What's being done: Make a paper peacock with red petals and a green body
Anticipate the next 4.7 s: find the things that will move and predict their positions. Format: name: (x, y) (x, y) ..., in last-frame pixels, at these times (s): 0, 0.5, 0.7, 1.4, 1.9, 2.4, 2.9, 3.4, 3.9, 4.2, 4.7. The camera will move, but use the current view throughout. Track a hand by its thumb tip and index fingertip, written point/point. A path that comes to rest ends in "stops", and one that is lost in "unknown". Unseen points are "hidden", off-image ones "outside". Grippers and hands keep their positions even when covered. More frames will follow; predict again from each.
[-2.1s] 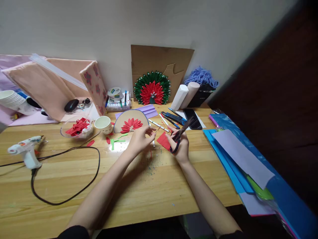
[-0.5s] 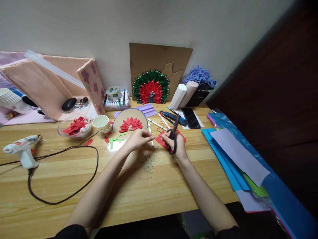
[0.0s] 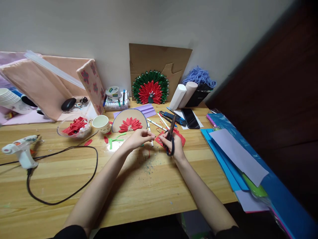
black scissors: (170, 136) (169, 136) (170, 136) (157, 144) (158, 145) (158, 145) (158, 145) (155, 147) (156, 146) (155, 146) (162, 142)
tiny red paper piece: (156, 137) (157, 138) (153, 135) (149, 128) (149, 131) (148, 131) (146, 128) (149, 129) (149, 129) (149, 130) (146, 128)
left hand: (156, 139)/(156, 139) (159, 138)/(157, 141) (155, 135)/(153, 138) (152, 129)/(148, 130) (150, 132)/(148, 134) (150, 131)/(147, 133) (148, 128)/(145, 131) (152, 129)/(149, 131) (153, 130)/(149, 133) (153, 130)/(149, 133) (149, 128)/(147, 128)
right hand: (159, 136)/(165, 137) (158, 138)/(163, 138) (159, 137)/(164, 137) (161, 140)/(151, 150) (159, 142)/(153, 150) (157, 142)/(154, 150) (158, 141)/(154, 149) (157, 145)/(150, 153) (157, 145)/(151, 152) (153, 145)/(151, 151) (157, 140)/(158, 146)

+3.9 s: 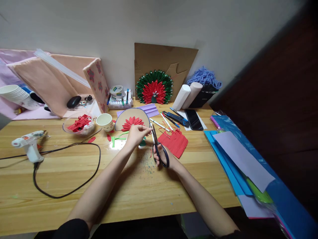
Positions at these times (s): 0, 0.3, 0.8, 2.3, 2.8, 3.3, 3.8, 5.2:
black scissors: (158, 146) (158, 145) (165, 142) (175, 138) (160, 147) (160, 147) (160, 147) (181, 139)
tiny red paper piece: (152, 129) (152, 129) (149, 127) (161, 133) (150, 128) (151, 130) (151, 130) (138, 144)
left hand: (156, 129)/(151, 132) (156, 129)/(152, 132) (152, 127)/(150, 127) (163, 134)/(160, 135) (153, 129)/(151, 129) (153, 132)/(151, 131) (152, 132)/(151, 132) (139, 143)/(141, 142)
right hand: (160, 145)/(154, 152) (156, 145)/(153, 151) (160, 139)/(161, 146) (165, 135)/(166, 136) (161, 142)/(155, 153) (158, 144)/(158, 153) (158, 145)/(157, 153) (140, 146)/(138, 144)

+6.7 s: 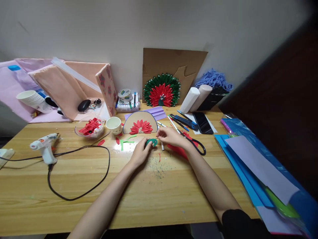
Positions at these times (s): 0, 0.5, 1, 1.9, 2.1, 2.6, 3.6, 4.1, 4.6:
green peacock body cutout: (152, 142) (151, 143) (152, 144) (137, 138) (137, 143) (135, 144) (136, 155) (144, 155) (129, 148)
tiny red paper piece: (157, 137) (157, 139) (157, 140) (149, 145) (149, 145) (149, 145) (149, 145) (149, 145) hidden
left hand: (152, 142)/(153, 143) (154, 142)/(153, 144) (155, 144)/(152, 151) (141, 138)/(141, 140) (140, 142)/(139, 146) (137, 145)/(138, 145) (130, 151)/(132, 149) (147, 164)/(145, 153) (126, 148)/(131, 152)
right hand: (160, 138)/(157, 138) (160, 142)/(157, 139) (161, 142)/(157, 140) (160, 144)/(158, 144) (156, 149)/(155, 150) (158, 144)/(158, 146) (158, 144)/(158, 147) (152, 147)/(148, 147) (146, 142)/(146, 145)

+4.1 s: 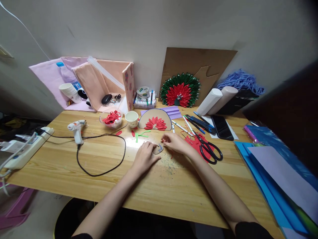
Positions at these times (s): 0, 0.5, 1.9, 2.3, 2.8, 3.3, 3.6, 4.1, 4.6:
white hot glue gun: (77, 127) (77, 127) (99, 142) (106, 136) (162, 139) (206, 146) (200, 145) (170, 146) (170, 148)
green peacock body cutout: (157, 149) (144, 140) (74, 159) (76, 153) (115, 154) stops
tiny red paper piece: (162, 141) hidden hidden hidden hidden (166, 144) (165, 141) (149, 133) (150, 137)
left hand: (160, 157)/(158, 147) (142, 139)/(145, 144) (64, 170)/(60, 168) (65, 160)/(77, 156) (109, 154)/(108, 153) (167, 143)/(168, 142) (166, 139)/(165, 140) (148, 135)/(145, 131) (149, 137)/(148, 132)
right hand: (166, 143)/(162, 142) (161, 136)/(161, 139) (96, 155)/(99, 155) (101, 150)/(102, 145) (153, 146)/(151, 146) (195, 150)/(187, 152) (189, 148)/(182, 152) (166, 157)/(163, 163) (166, 157)/(164, 160)

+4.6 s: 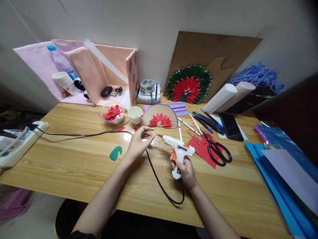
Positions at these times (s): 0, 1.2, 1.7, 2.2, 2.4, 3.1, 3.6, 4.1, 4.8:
white hot glue gun: (178, 149) (159, 145) (157, 147) (157, 146) (157, 146) (157, 146) (138, 139) (77, 134) (83, 127)
tiny red paper piece: (155, 135) (134, 134) (136, 136) (136, 137) (136, 136) (136, 137) (101, 141) outside (54, 158)
left hand: (155, 136)/(153, 130) (135, 136)/(135, 135) (137, 137)/(137, 137) (137, 138)/(137, 137) (137, 138)/(137, 137) (137, 138)/(137, 138) (101, 142)/(101, 140) outside (53, 160)/(57, 158)
right hand: (174, 159)/(171, 161) (155, 157)/(154, 166) (154, 158)/(151, 162) (154, 158)/(151, 161) (154, 158)/(151, 161) (154, 158)/(152, 161) (132, 153)/(131, 153) (86, 142)/(87, 140) (84, 135)/(86, 131)

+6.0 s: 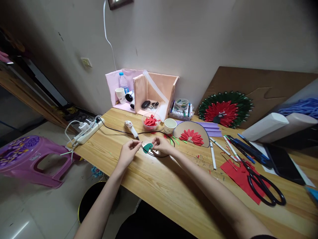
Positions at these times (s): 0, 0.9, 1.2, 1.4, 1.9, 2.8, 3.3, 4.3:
green peacock body cutout: (148, 147) (208, 140) (198, 139) (198, 138) (199, 138) (200, 140) (210, 144) (215, 145)
tiny red paper piece: (142, 142) (202, 139) hidden hidden hidden hidden hidden hidden
left hand: (143, 143)/(141, 144) (204, 140)/(201, 139) (192, 137)/(192, 137) (190, 139)/(192, 137) (191, 144)/(194, 141) (194, 144)/(196, 143) (205, 148)/(204, 144) (209, 150)/(210, 147)
right hand: (152, 149)/(152, 144) (209, 143)/(213, 139) (201, 143)/(199, 143) (199, 144)/(196, 140) (197, 144)/(195, 142) (198, 146)/(195, 144) (227, 144)/(226, 146) (220, 149)/(218, 151)

